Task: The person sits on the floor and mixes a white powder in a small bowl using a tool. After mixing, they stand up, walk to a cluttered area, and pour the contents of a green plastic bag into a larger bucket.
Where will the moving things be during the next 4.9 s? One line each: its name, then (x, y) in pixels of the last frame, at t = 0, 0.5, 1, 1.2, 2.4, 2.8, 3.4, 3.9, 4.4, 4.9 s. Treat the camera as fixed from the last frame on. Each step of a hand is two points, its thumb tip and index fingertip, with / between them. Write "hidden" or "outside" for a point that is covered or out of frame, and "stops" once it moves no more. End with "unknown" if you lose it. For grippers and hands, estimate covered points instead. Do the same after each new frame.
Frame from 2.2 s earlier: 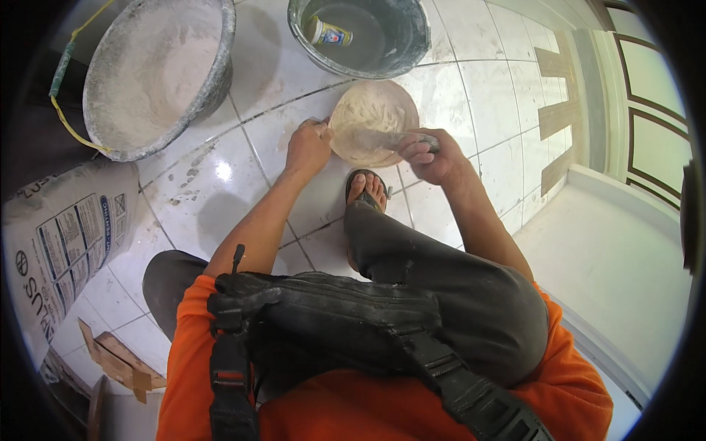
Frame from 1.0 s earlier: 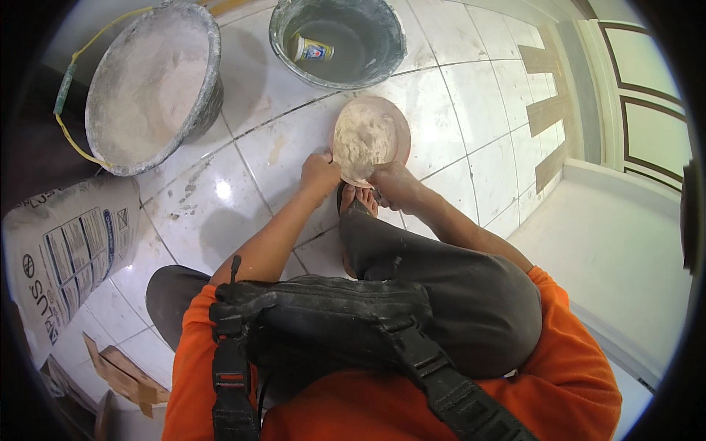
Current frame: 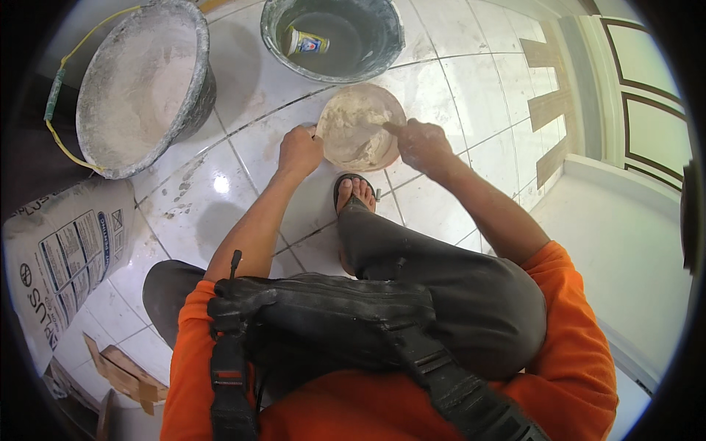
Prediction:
small pink mixing bowl: (362, 127) (363, 133) (367, 133) (363, 133) (355, 127) (351, 131) (353, 134) (353, 132) (352, 131) (347, 126)
plaster-covered mixing trowel: (383, 132) (382, 128) (371, 163) (382, 141) (370, 123) (386, 131) (385, 120) (384, 136) (365, 167) (373, 128)
left hand: (317, 138)/(320, 134) (319, 142)/(320, 136) (326, 143)/(321, 137) (321, 144)/(319, 138) (309, 130)/(315, 123) (307, 123)/(312, 116) (308, 128)/(309, 122) (311, 138)/(311, 137) (313, 144)/(309, 148) (310, 151)/(308, 157)
right hand: (401, 144)/(387, 126) (403, 139)/(395, 130) (370, 159)/(365, 163) (393, 133)/(383, 138) (388, 126)/(363, 122) (412, 138)/(391, 138) (403, 130)/(383, 126) (401, 144)/(397, 139) (368, 157)/(361, 166) (379, 134)/(378, 143)

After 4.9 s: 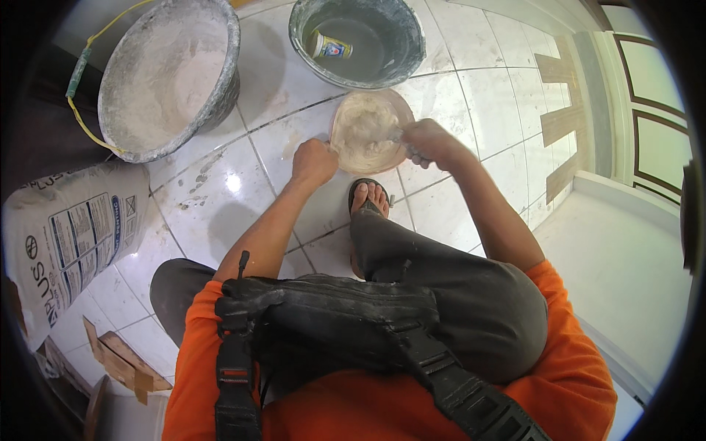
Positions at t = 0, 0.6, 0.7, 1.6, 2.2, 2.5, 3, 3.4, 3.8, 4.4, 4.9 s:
small pink mixing bowl: (372, 130) (376, 142) (375, 142) (373, 140) (364, 137) (354, 138) stops
plaster-covered mixing trowel: (397, 135) (391, 161) (404, 160) (386, 164) (388, 164) (365, 162) (370, 171) stops
yellow-rimmed plastic cup: (332, 47) (332, 47) (332, 47) (332, 47) (332, 47) (332, 47) (332, 47) (344, 57) (353, 42) (380, 139) (392, 120)
left hand: (334, 152)/(331, 157) (330, 137)/(329, 134) (329, 137)/(328, 134) (334, 145)/(332, 136) (327, 142)/(329, 135) (312, 137)/(316, 136) (310, 137)/(315, 136) (311, 139)/(316, 138) (314, 138)/(318, 137) (314, 140)/(315, 137) (315, 145)/(316, 137)
right hand: (402, 141)/(400, 149) (412, 167)/(393, 157) (423, 170)/(404, 159) (400, 181)/(388, 159) (405, 184)/(392, 159) (372, 190)/(356, 163) (336, 38)/(324, 32) (350, 50)/(342, 48) (364, 40)/(355, 35) (400, 147)/(401, 132) (412, 139)/(413, 123)

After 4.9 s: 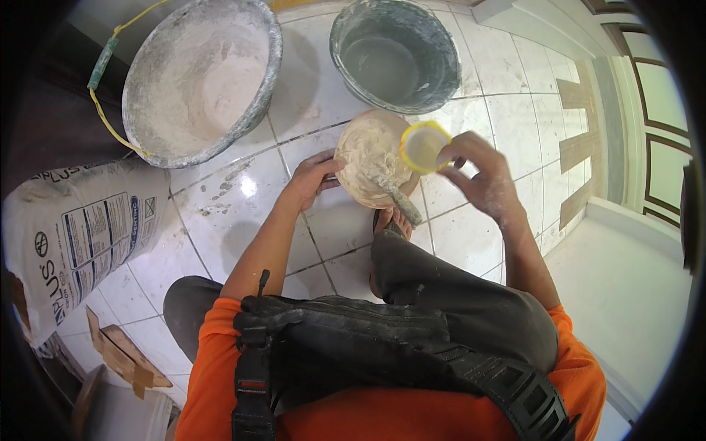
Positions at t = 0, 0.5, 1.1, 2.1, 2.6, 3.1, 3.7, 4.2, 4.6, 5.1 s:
small pink mixing bowl: (377, 159) (344, 187) (346, 322) hidden outside outside outside outside outside outside
yellow-rimmed plastic cup: (426, 148) (386, 59) hidden hidden hidden hidden hidden hidden hidden hidden
left hand: (342, 163)/(342, 154) (298, 200)/(307, 185) (233, 350)/(261, 317) unknown
right hand: (444, 168)/(446, 153) (407, 71)/(406, 58) (539, 305)/(540, 300) unknown

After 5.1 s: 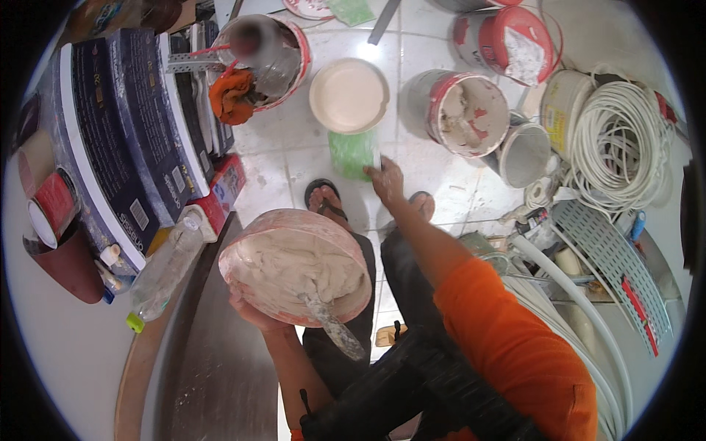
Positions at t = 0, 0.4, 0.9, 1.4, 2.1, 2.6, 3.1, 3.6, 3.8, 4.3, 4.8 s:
small pink mixing bowl: (296, 267) (292, 262) (320, 210) (367, 180) (401, 189) stops
green and white plastic spreader: (354, 154) (422, 171) (480, 216) (446, 204) (415, 142) (437, 146) (448, 154) (440, 150) (434, 151) (475, 178) (443, 129)
small white putty knife: hidden (464, 130) (464, 130) (464, 130) (453, 107) (461, 157) (472, 147) hidden hidden hidden (486, 158)
left hand: (230, 288)/(245, 253) (233, 278)/(248, 244) (265, 204)/(282, 190) (337, 172)/(339, 166) (403, 162)/(394, 143) (428, 169)/(423, 156) (434, 181)/(432, 169) (425, 178)/(423, 160) (419, 172)/(416, 158) (441, 212)/(462, 167) (430, 156)/(417, 129)
right hand: (367, 169)/(379, 158) (442, 192)/(444, 185) (495, 237)/(493, 224) (466, 219)/(462, 218) (454, 117)/(453, 105) (473, 191)/(462, 167) (479, 186)/(471, 167) (449, 191)/(447, 184) (452, 179)/(448, 179) (476, 193)/(471, 166) (481, 199)/(485, 175)

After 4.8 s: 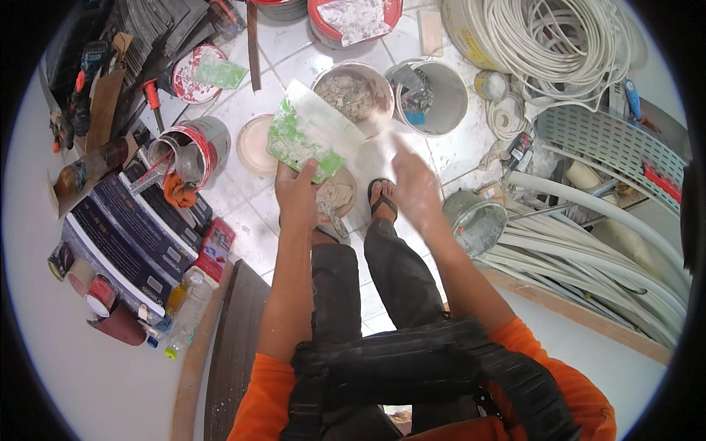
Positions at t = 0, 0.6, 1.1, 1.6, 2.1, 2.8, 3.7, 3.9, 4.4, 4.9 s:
green and white plastic spreader: (312, 133) (317, 126) (316, 127) (303, 138) (300, 140) (315, 133) (336, 147) (340, 147) (346, 148) (340, 145)
small white putty knife: (382, 128) (338, 145) (329, 152) (341, 141) (374, 126) (368, 143) (390, 118) (454, 143) (468, 101) (363, 137)
grey bucket with hardware: (428, 97) (428, 97) (428, 97) (428, 97) (428, 97) (428, 97) (428, 97) (432, 101) (432, 54) (432, 54)
left hand: (316, 161)/(304, 143) (329, 146)/(323, 139) (331, 154)/(320, 142) (321, 153)/(304, 139) (314, 160)/(299, 149) (328, 147)/(317, 141) (337, 157)/(330, 147) (339, 158)/(327, 146) (345, 153)/(330, 142) (340, 152)/(330, 143)
right hand: (388, 170)/(386, 144) (353, 174)/(346, 152) (351, 170)/(343, 154) (345, 192)/(344, 178) (384, 141)/(375, 125) (381, 163)/(376, 146) (401, 150)/(410, 131) (426, 139)/(421, 142) (447, 115)/(449, 104) (372, 154)/(367, 141)

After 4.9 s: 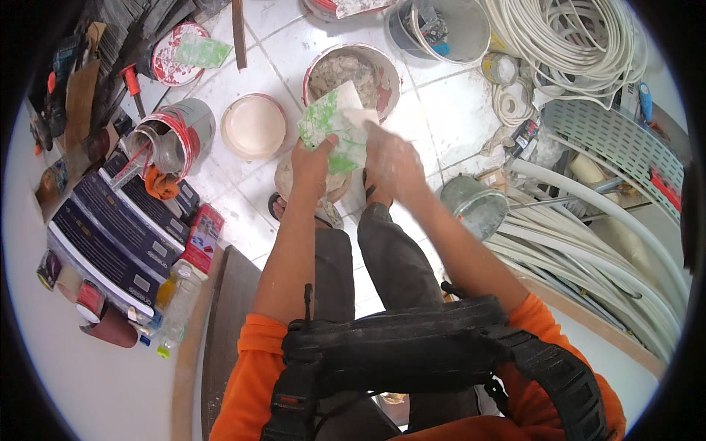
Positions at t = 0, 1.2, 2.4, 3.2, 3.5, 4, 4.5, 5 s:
green and white plastic spreader: (336, 127) (359, 148) (337, 184) (338, 123) (338, 125) (344, 148) (358, 133) (362, 132)
small white putty knife: (362, 118) (359, 138) (328, 137) (338, 122) (341, 126) (337, 145) (359, 130) (355, 137)
left hand: (336, 135)/(325, 124) (336, 144)/(332, 134) (318, 168)/(315, 152) (333, 154)/(329, 144) (332, 153)/(326, 139) (334, 163)/(332, 150) (348, 155)/(345, 145) (351, 153)/(350, 145)
right hand: (372, 139)/(366, 124) (369, 168)/(361, 141) (356, 173)/(348, 148) (349, 159)/(340, 137) (356, 148)/(346, 128) (356, 173)/(348, 147) (369, 173)/(357, 145) (361, 165)/(356, 141)

